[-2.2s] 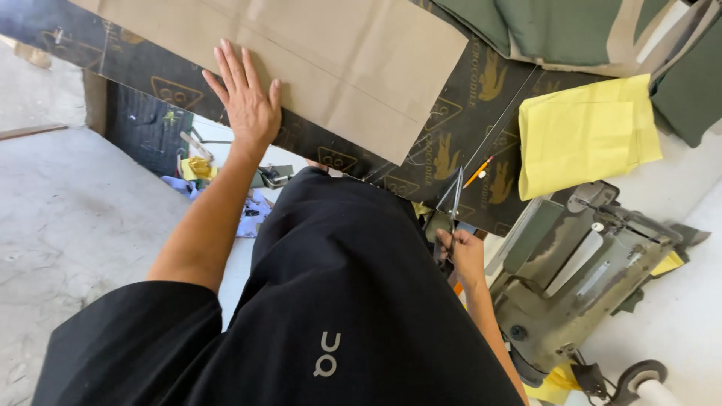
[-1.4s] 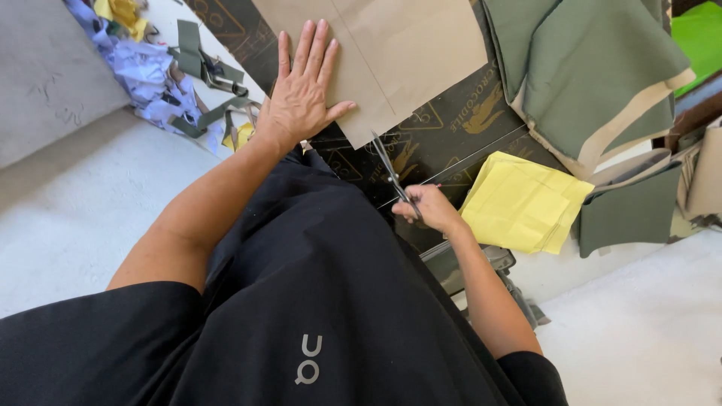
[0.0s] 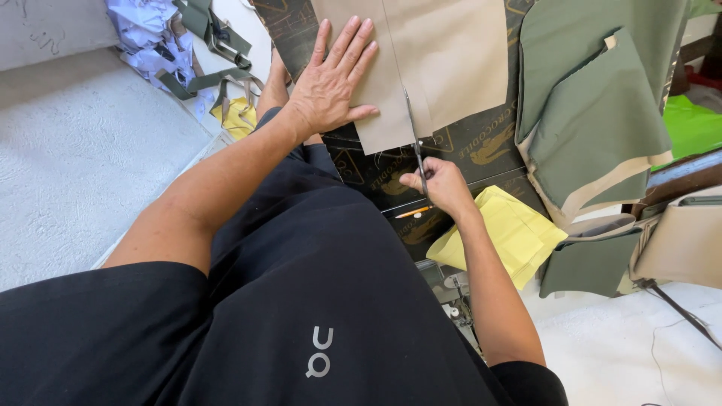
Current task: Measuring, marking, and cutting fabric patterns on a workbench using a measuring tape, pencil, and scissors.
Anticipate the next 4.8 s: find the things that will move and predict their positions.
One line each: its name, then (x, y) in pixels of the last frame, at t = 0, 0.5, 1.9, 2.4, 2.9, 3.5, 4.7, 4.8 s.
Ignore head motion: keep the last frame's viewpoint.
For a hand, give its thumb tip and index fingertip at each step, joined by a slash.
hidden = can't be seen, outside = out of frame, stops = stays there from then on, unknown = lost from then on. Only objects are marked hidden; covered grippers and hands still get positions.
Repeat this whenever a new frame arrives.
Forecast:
metal tailor scissors: (417, 147) (412, 127) (397, 69) (392, 46) (386, 20) outside outside outside
left hand: (381, 112)/(380, 39) (379, 112)/(379, 40) outside outside outside outside outside outside
right hand: (399, 177)/(423, 185) (393, 158)/(426, 167) (377, 106)/(406, 118) (375, 87)/(413, 94) (366, 60)/(401, 67) (350, 8)/(388, 16) outside outside

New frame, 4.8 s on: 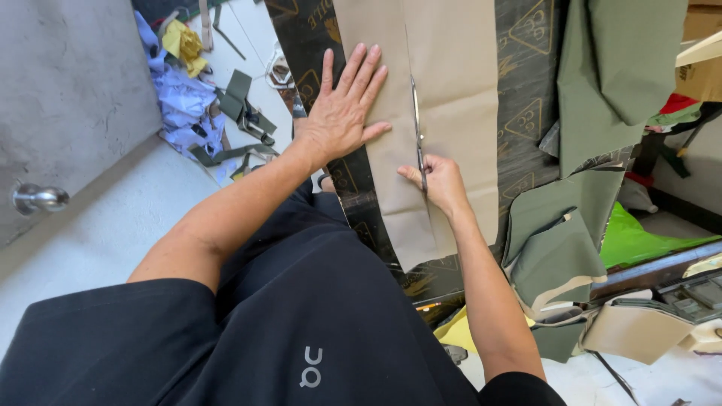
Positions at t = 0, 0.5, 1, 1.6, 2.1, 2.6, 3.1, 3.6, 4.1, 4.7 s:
metal tailor scissors: (419, 138) (417, 115) (421, 105) (387, 154) (315, 82) (331, 71) (345, 63) (334, 77) (339, 174) (415, 300)
large beige fabric sheet: (434, 107) (434, 107) (434, 107) (434, 107) (434, 107) (434, 107) (434, 107) (435, 118) (481, 90) (481, 90)
beige fabric strip: hidden hidden hidden hidden hidden hidden hidden (423, 184) (426, 194) (421, 199)
left hand: (394, 127)/(389, 64) (395, 128)/(388, 64) (384, 132)/(386, 78) (375, 22)/(416, 5) (373, 24)/(411, 7) (372, 24)/(410, 10) (373, 23)/(411, 9) (389, 13)/outside (366, 122)/(394, 126) (376, 93)/(401, 52)
right hand: (400, 166)/(426, 178) (395, 148)/(430, 160) (400, 138)/(424, 152) (348, 165)/(352, 198) (273, 73)/(267, 95) (289, 59)/(278, 87) (310, 43)/(296, 80) (291, 68)/(278, 104) (302, 173)/(290, 189) (393, 286)/(383, 295)

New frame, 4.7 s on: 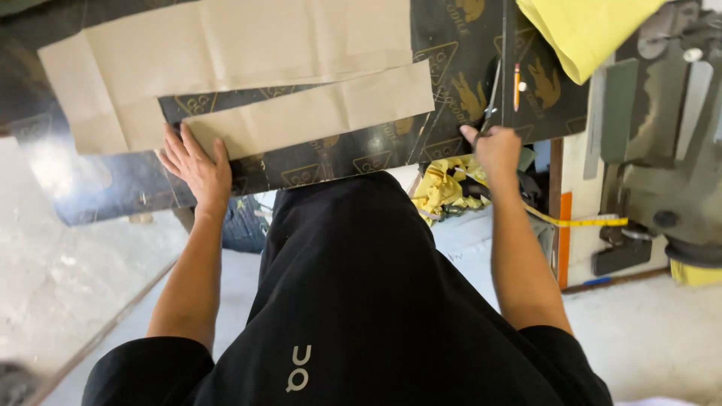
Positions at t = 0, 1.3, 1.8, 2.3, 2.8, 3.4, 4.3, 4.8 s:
metal tailor scissors: (491, 107) (362, 208) (342, 208) (358, 192) (363, 192) (357, 187) (366, 184) (362, 179)
beige fabric strip: (310, 113) (376, 104) (386, 131) (386, 138) (389, 132) (388, 133) (388, 143) (382, 148)
left hand: (223, 145)/(187, 126) (381, 108)/(396, 84) (391, 134)/(401, 105) (383, 139)/(394, 109) (375, 147)/(386, 117) (363, 162)/(373, 132) (384, 145)/(396, 115) (371, 156)/(381, 126)
right hand: (457, 135)/(472, 148) (335, 230)/(335, 230) (324, 226)/(319, 233) (360, 222)/(331, 216) (364, 218)/(333, 213) (344, 197)/(335, 211) (360, 198)/(342, 184) (352, 189)/(340, 198)

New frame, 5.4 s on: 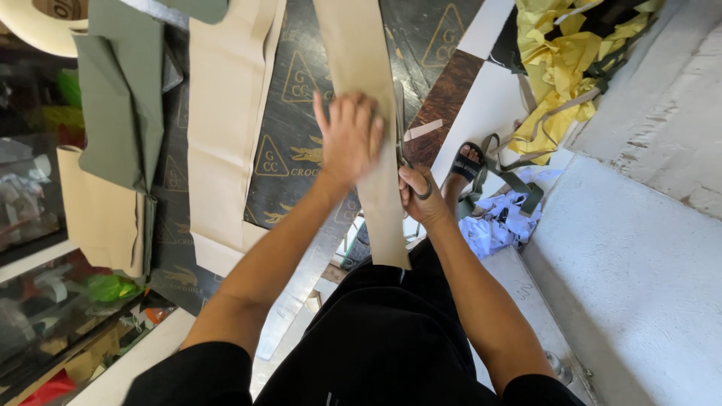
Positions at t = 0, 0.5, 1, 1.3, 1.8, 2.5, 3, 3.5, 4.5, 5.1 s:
metal tailor scissors: (402, 149) (403, 146) (404, 138) (408, 128) (438, 60) outside stops
large beige fabric sheet: (226, 124) (226, 124) (226, 124) (226, 124) (226, 124) (226, 124) (226, 124) (226, 124) (226, 124) (263, 152)
beige fabric strip: (367, 113) (375, 141) (376, 145) (377, 145) (365, 127) (186, 266) (259, 238) (266, 231) (136, 290) (137, 310)
left hand: (382, 119)/(372, 90) (378, 97)/(361, 58) (387, 126)/(374, 87) (391, 138)/(379, 99) (376, 117)/(345, 91) (137, 242)/(144, 235) (304, 218)/(278, 199) (270, 214)/(243, 211) (173, 307)/(170, 308) (276, 256)/(255, 257)
right hand: (400, 169)/(400, 189) (400, 167)/(402, 187) (400, 161)/(398, 177) (401, 151)/(402, 169) (415, 93)/(430, 112) (348, 206)/(351, 189) (318, 172)/(329, 169) (323, 180)/(329, 168) (282, 195)/(278, 189) (307, 143)/(276, 112)

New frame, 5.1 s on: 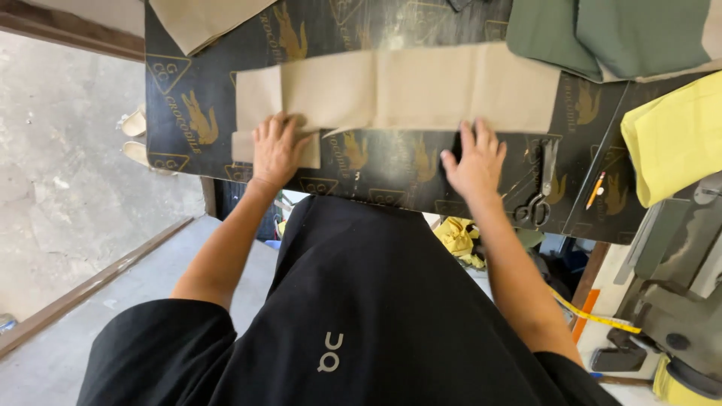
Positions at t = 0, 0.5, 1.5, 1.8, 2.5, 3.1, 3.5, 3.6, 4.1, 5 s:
large beige fabric sheet: (395, 90) (404, 126) (384, 122) (382, 119) (384, 110) (399, 104) (406, 121) (403, 119) (401, 114) (399, 113)
beige fabric strip: (203, 17) (203, 17) (203, 17) (203, 17) (203, 17) (203, 17) (203, 17) (203, 17) (203, 17) outside
left hand: (308, 140)/(298, 118) (289, 144)/(285, 148) (310, 134)/(295, 109) (308, 123)/(292, 95) (314, 101)/(306, 70) (380, 83)/(405, 58) (386, 94)/(391, 72) (382, 95)/(387, 72) (365, 95)/(368, 71) outside
right hand: (443, 154)/(462, 124) (487, 190)/(499, 170) (446, 178)/(453, 156) (446, 185)/(452, 162) (458, 180)/(466, 160) (507, 185)/(517, 172) (468, 189)/(473, 170) (441, 186)/(442, 165) (431, 179)/(431, 157) (410, 177)/(414, 152)

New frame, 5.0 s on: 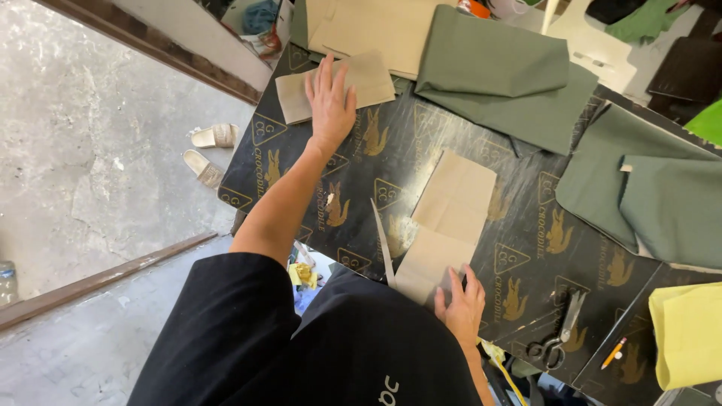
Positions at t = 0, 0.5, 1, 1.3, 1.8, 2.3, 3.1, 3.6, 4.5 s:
beige fabric strip: (336, 87) (340, 102) (340, 102) (340, 102) (340, 102) (340, 102) (340, 102) hidden hidden
wide folded beige fabric panel: (372, 28) (376, 35) (380, 41) (383, 45) (382, 39) (389, 27) hidden hidden hidden
right hand: (439, 288)/(450, 268) (439, 277)/(448, 265) (440, 280)/(448, 265) (439, 279)/(448, 264) (439, 279)/(447, 266) (441, 276)/(449, 263) (700, 280)/(707, 270) outside outside

